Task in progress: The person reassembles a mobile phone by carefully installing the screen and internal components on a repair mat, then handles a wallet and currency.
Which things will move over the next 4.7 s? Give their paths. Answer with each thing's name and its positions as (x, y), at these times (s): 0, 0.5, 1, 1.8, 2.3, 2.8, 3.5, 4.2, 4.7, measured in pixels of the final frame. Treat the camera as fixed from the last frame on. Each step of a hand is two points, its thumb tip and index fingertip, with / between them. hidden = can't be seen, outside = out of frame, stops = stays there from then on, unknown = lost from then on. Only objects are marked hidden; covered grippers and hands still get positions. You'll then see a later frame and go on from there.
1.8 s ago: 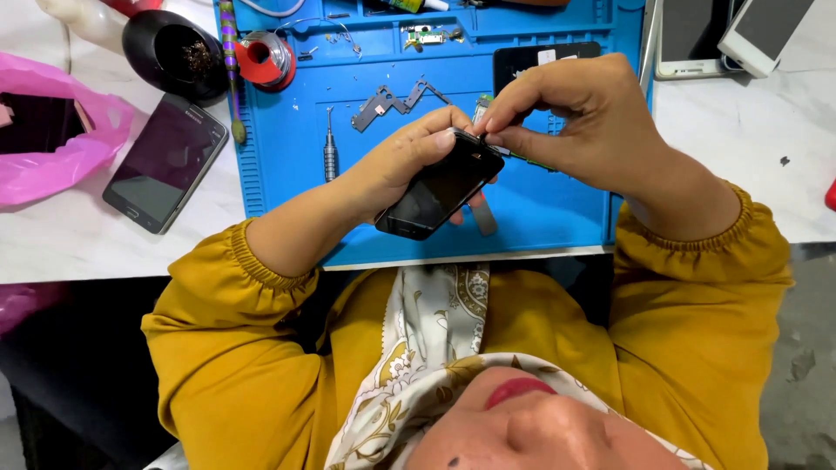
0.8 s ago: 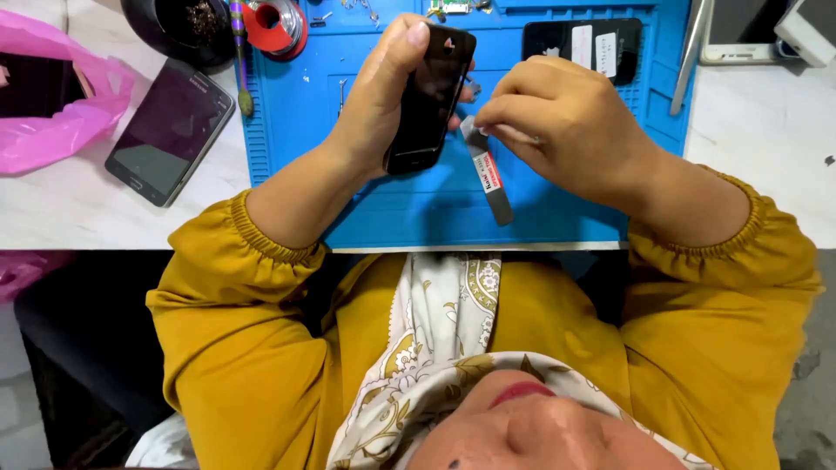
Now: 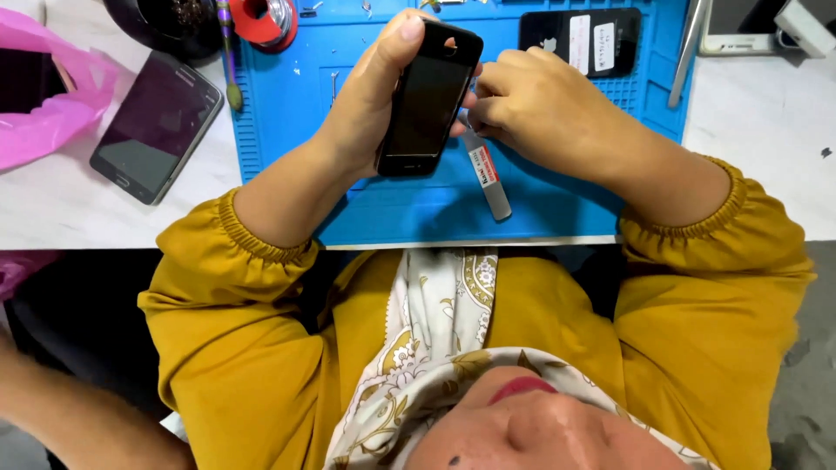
phone body with black display and metal frame: (428, 99) (437, 99) (453, 119) (463, 117) (462, 125) (460, 127) (461, 126) (469, 112) (469, 113)
black-bordered front glass panel: (428, 101) (437, 100) (455, 121) (467, 126) (462, 132) (462, 135) (464, 135) (470, 123) (469, 124)
small round home button: hidden hidden (497, 74) (481, 89) stops
left hand: (417, 26)/(443, 47) (414, 26)/(474, 46) (450, 64)/(469, 69) (471, 103)/(473, 82) (474, 101)/(478, 83) (476, 101)/(480, 86) (475, 105)/(480, 83) (480, 100)/(480, 87) (481, 102)/(480, 84)
right hand: (469, 120)/(481, 120) (506, 38)/(507, 44) (509, 72)/(508, 68) (495, 82)/(497, 83) (502, 85)/(501, 89) (493, 91)/(495, 89) (488, 92)/(492, 98) (485, 89)/(495, 72) (484, 98)/(499, 76)

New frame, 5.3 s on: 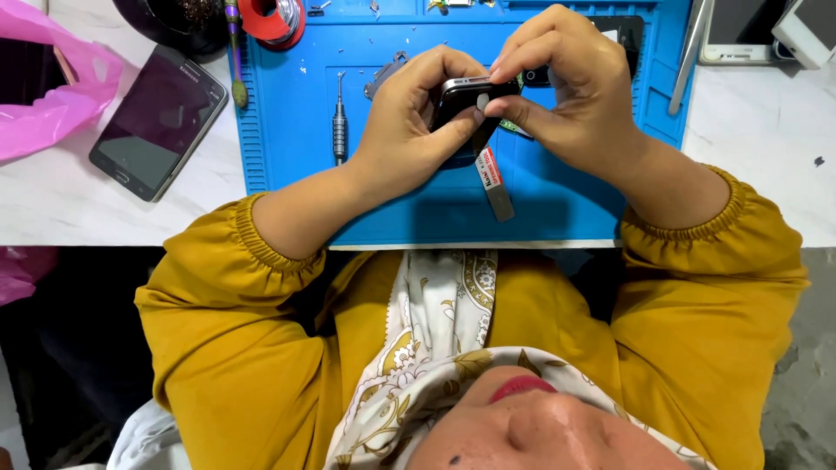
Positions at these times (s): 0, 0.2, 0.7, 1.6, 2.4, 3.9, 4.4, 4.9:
phone body with black display and metal frame: (472, 117) (465, 118) (480, 124) (474, 109) (469, 106) (490, 106) (486, 99) (494, 105)
black-bordered front glass panel: (472, 128) (466, 130) (478, 130) (468, 117) (472, 116) (491, 118) (488, 110) (494, 118)
left hand: (484, 103)/(482, 89) (483, 95)/(481, 85) (497, 129)/(485, 122) (488, 107)/(485, 101) (487, 105)/(481, 88) (494, 103)/(483, 99) (495, 98)/(477, 91) (496, 106)/(485, 92)
right hand: (483, 108)/(498, 81) (490, 100)/(497, 84) (529, 96)/(525, 92) (513, 99)/(520, 98) (492, 80)/(512, 81) (493, 104)/(501, 90) (501, 100)/(496, 81) (520, 86)/(507, 88)

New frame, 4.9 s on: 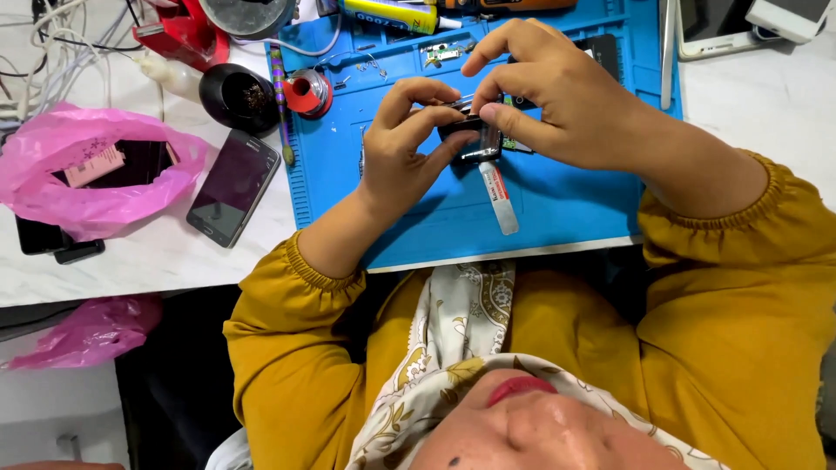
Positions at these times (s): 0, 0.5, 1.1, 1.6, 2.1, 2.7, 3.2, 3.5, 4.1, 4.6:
phone body with black display and metal frame: (470, 128) (469, 133) (464, 127) (463, 120) (470, 119) (472, 121) (468, 121) (467, 118) (457, 102) (431, 73)
black-bordered front glass panel: (473, 138) (474, 143) (468, 141) (467, 133) (474, 131) (474, 133) (471, 132) (469, 129) (457, 107) (437, 70)
left hand: (473, 129)/(462, 119) (471, 127)/(460, 119) (470, 123)/(454, 118) (465, 118)/(452, 113) (466, 118)/(453, 114) (465, 119)/(456, 111) (459, 117)/(452, 116) (457, 114)/(451, 112) (439, 97)/(428, 74) (395, 65)/(375, 52)
right hand: (485, 109)/(479, 113) (464, 112)/(477, 98) (479, 125)/(475, 115) (483, 108)/(472, 107) (477, 110)/(481, 102) (477, 116)/(475, 105) (473, 112)/(471, 111) (471, 111)/(479, 100) (466, 93)/(486, 38) (480, 87)/(467, 49)

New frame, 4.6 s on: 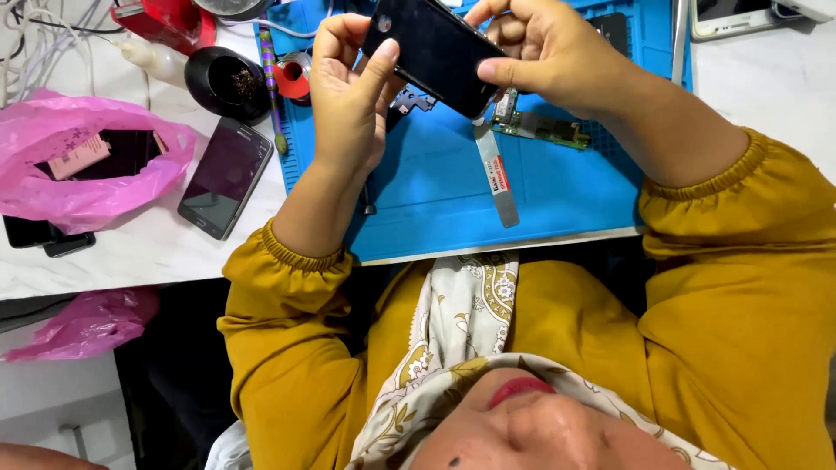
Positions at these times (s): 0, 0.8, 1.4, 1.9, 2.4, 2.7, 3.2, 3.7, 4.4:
phone body with black display and metal frame: (428, 55) (450, 95) (403, 67) (381, 64) (387, 71) (397, 74) (413, 85) stops
black-bordered front glass panel: (435, 52) (472, 99) (468, 86) (465, 163) (452, 167) stops
left hand: (391, 47)/(368, 32) (446, 95)/(476, 54) (407, 62)/(402, 31) (389, 59)/(377, 38) (381, 61)/(377, 34) (406, 86)/(384, 29) (422, 99)/(405, 43) (426, 99)/(410, 49) (432, 104)/(414, 53)
right hand: (480, 71)/(468, 29) (489, 52)/(479, 11) (490, 52)/(486, 46) (474, 114)/(464, 121) (482, 131)/(479, 115) (459, 96)/(463, 94) (441, 118)/(443, 118) (442, 124)/(448, 125) (445, 127)/(451, 129)

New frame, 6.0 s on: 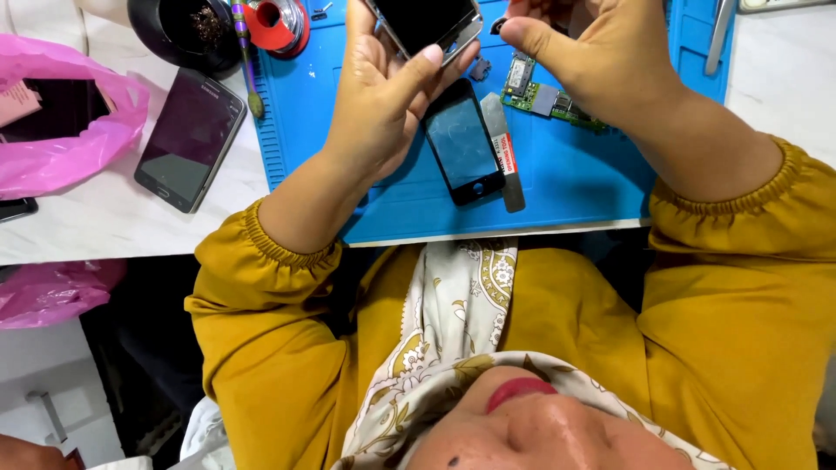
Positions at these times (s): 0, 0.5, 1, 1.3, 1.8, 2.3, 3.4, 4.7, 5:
phone body with black display and metal frame: (421, 16) (439, 21) (438, 22) (442, 23) (420, 26) (423, 27) (415, 28) (439, 40) (439, 35)
small round home button: (498, 25) (477, 45) hidden hidden hidden (470, 65) (461, 70) hidden hidden
left hand: (439, 47)/outside (458, 63)/outside (464, 64)/outside (464, 63)/outside (438, 53)/outside (431, 40)/outside (439, 53)/(404, 3) (455, 72)/(434, 28) (451, 55)/(435, 30)
right hand: (501, 31)/(509, 12) (479, 38)/(486, 35) (488, 42)/(476, 44) (490, 47)/(483, 48) (469, 59)/(474, 71) (470, 57)/(483, 54) (465, 59)/(475, 64) (467, 79)/(475, 60) (466, 68)/(477, 50)

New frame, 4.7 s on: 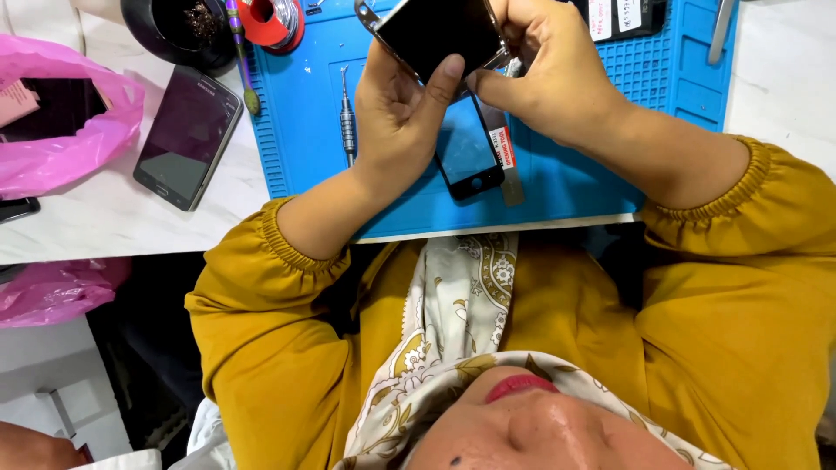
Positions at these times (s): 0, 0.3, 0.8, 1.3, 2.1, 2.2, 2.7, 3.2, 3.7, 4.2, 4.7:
small round home button: hidden hidden (471, 67) hidden hidden hidden (465, 70) (456, 70) (488, 62) hidden hidden
left hand: (452, 65)/(429, 20) (447, 48)/(431, 23) (448, 49)/(427, 36) (456, 56)/(437, 36) (452, 50)/(430, 33) (443, 46)/(421, 24) (445, 45)/(421, 28) (436, 31)/(418, 15) (449, 45)/(431, 32) (458, 55)/(446, 30) (459, 55)/(445, 32)
right hand: (465, 72)/(472, 53) (463, 62)/(474, 43) (482, 83)/(477, 34) (474, 74)/(490, 36) (468, 71)/(500, 35) (470, 71)/(486, 31) (477, 56)/(480, 38) (473, 68)/(486, 43) (502, 59)/(506, 64) (480, 64)/(473, 81) (486, 66)/(477, 75)

